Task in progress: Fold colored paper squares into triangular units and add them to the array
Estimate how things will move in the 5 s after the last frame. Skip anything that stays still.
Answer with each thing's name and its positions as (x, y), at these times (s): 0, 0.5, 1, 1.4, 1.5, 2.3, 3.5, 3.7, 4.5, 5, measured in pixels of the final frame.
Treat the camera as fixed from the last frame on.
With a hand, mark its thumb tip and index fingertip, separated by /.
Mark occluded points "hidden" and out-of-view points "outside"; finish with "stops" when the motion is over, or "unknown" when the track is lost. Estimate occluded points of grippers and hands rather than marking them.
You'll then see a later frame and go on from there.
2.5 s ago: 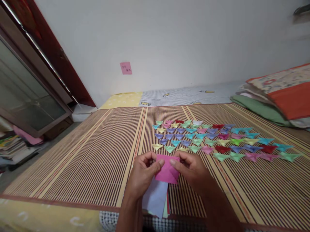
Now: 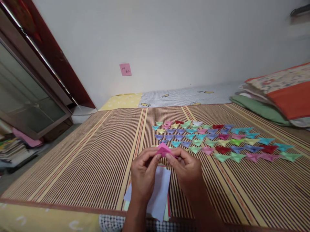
pink origami paper: (163, 150) (162, 152) (162, 153) (162, 154) (162, 154) (158, 155) (169, 160) (169, 161) (166, 165) (162, 157)
left hand: (160, 154)/(164, 153) (159, 155)/(160, 156) (159, 154)/(158, 157) (159, 153)/(158, 158) (159, 153)/(156, 157) (158, 153)/(155, 155) (173, 158)/(169, 164) (164, 154)/(170, 169) (177, 170)/(169, 170) (168, 162)/(163, 169)
right hand: (167, 154)/(166, 158) (166, 156)/(167, 164) (167, 156)/(168, 163) (166, 156)/(168, 164) (167, 155)/(169, 164) (166, 155)/(168, 158) (172, 151)/(173, 157) (173, 151)/(174, 157) (170, 154)/(171, 160) (167, 160)/(170, 168)

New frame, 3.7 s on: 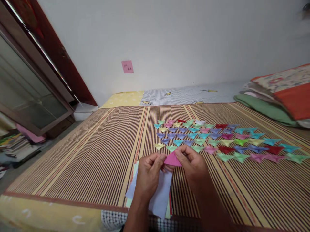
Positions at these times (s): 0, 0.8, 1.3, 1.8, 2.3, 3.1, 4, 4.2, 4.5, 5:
pink origami paper: (172, 160) (168, 163) (164, 155) (160, 155) (169, 157) (170, 156) (170, 156) (168, 155) (165, 149) (166, 153)
left hand: (167, 152)/(172, 167) (180, 168)/(172, 168) (170, 160)/(165, 167) (165, 158)/(162, 168) (171, 160)/(171, 171) (171, 158)/(169, 160) (171, 156)/(177, 163) (168, 156)/(172, 168) (165, 156)/(169, 153) (165, 156)/(168, 150)
right hand: (175, 149)/(176, 156) (173, 152)/(173, 159) (169, 158)/(172, 167) (180, 151)/(181, 158) (171, 154)/(172, 162) (172, 151)/(174, 157) (171, 150)/(177, 151) (173, 150)/(175, 154) (168, 156)/(167, 151) (173, 156)/(168, 156)

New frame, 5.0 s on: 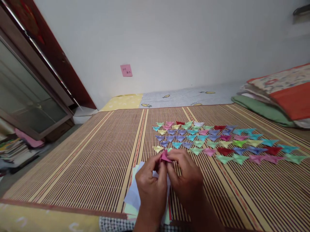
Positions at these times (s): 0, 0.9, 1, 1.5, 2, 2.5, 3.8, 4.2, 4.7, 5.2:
pink origami paper: (165, 156) (169, 161) (166, 160) (168, 158) (173, 166) (176, 165) (180, 170) (179, 170) (169, 159) (168, 162)
left hand: (164, 159)/(167, 153) (163, 161)/(170, 156) (161, 160)/(168, 155) (167, 161)/(165, 157) (175, 163)/(170, 163) (179, 161)/(180, 173) (174, 171)/(183, 163) (178, 176)/(183, 162) (167, 169)/(169, 155) (164, 164)/(169, 158)
right hand: (171, 159)/(166, 160) (172, 159)/(170, 155) (172, 159)/(168, 155) (172, 156)/(172, 153) (174, 155)/(173, 161) (177, 153)/(176, 161) (177, 151)/(177, 160) (176, 150)/(174, 158) (179, 160)/(176, 154) (175, 161)/(172, 162)

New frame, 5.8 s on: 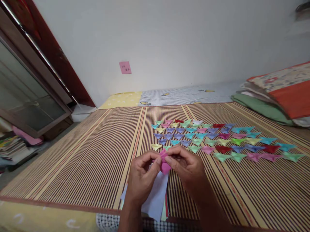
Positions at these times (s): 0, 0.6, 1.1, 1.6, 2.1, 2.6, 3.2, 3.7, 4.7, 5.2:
pink origami paper: (165, 162) (164, 161) (163, 163) (164, 161) (166, 167) (159, 163) (162, 160) (161, 156) (166, 156) (166, 151)
left hand: (163, 157)/(168, 164) (161, 154)/(159, 158) (161, 154)/(159, 159) (161, 155)/(159, 159) (168, 158)/(163, 159) (160, 155)/(157, 163) (161, 156)/(160, 161) (163, 155)/(160, 158) (169, 162)/(168, 161) (166, 158)/(164, 152)
right hand: (166, 156)/(165, 157) (167, 153)/(166, 158) (165, 154)/(167, 156) (165, 153)/(165, 150) (166, 154)/(168, 161) (161, 159)/(163, 166) (164, 158)/(163, 163) (165, 156)/(165, 162) (170, 150)/(173, 152) (169, 153)/(172, 152)

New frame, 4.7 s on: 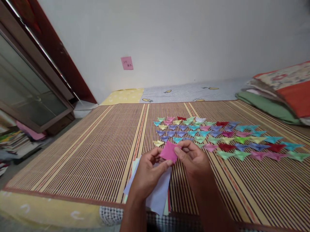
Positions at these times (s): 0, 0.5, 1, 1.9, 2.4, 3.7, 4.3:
pink origami paper: (169, 152) (169, 147) (172, 156) (160, 155) (156, 156) (174, 163) (173, 161)
left hand: (173, 158)/(171, 157) (170, 154)/(167, 149) (171, 160)/(172, 153) (158, 148)/(158, 144) (157, 149)/(154, 150) (165, 166)/(176, 160) (172, 158)/(172, 162)
right hand: (174, 146)/(176, 148) (172, 150)/(175, 148) (175, 151)/(173, 149) (166, 157)/(156, 159) (164, 158)/(154, 158) (173, 148)/(175, 152) (170, 153)/(172, 156)

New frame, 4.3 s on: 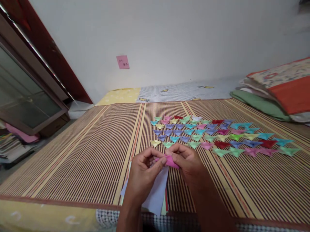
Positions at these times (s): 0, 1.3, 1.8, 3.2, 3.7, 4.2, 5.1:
pink origami paper: (170, 161) (171, 160) (159, 154) (163, 150) (162, 156) (168, 156) (160, 151)
left hand: (169, 158)/(168, 162) (171, 156)/(170, 167) (162, 152)/(161, 160) (158, 150)/(161, 161) (168, 156)/(166, 166) (161, 151)/(166, 160) (159, 153)/(165, 141)
right hand: (167, 153)/(169, 156) (168, 150)/(170, 157) (165, 151)/(166, 160) (168, 152)/(166, 163) (167, 151)/(167, 162) (169, 148)/(171, 154) (163, 154)/(162, 151)

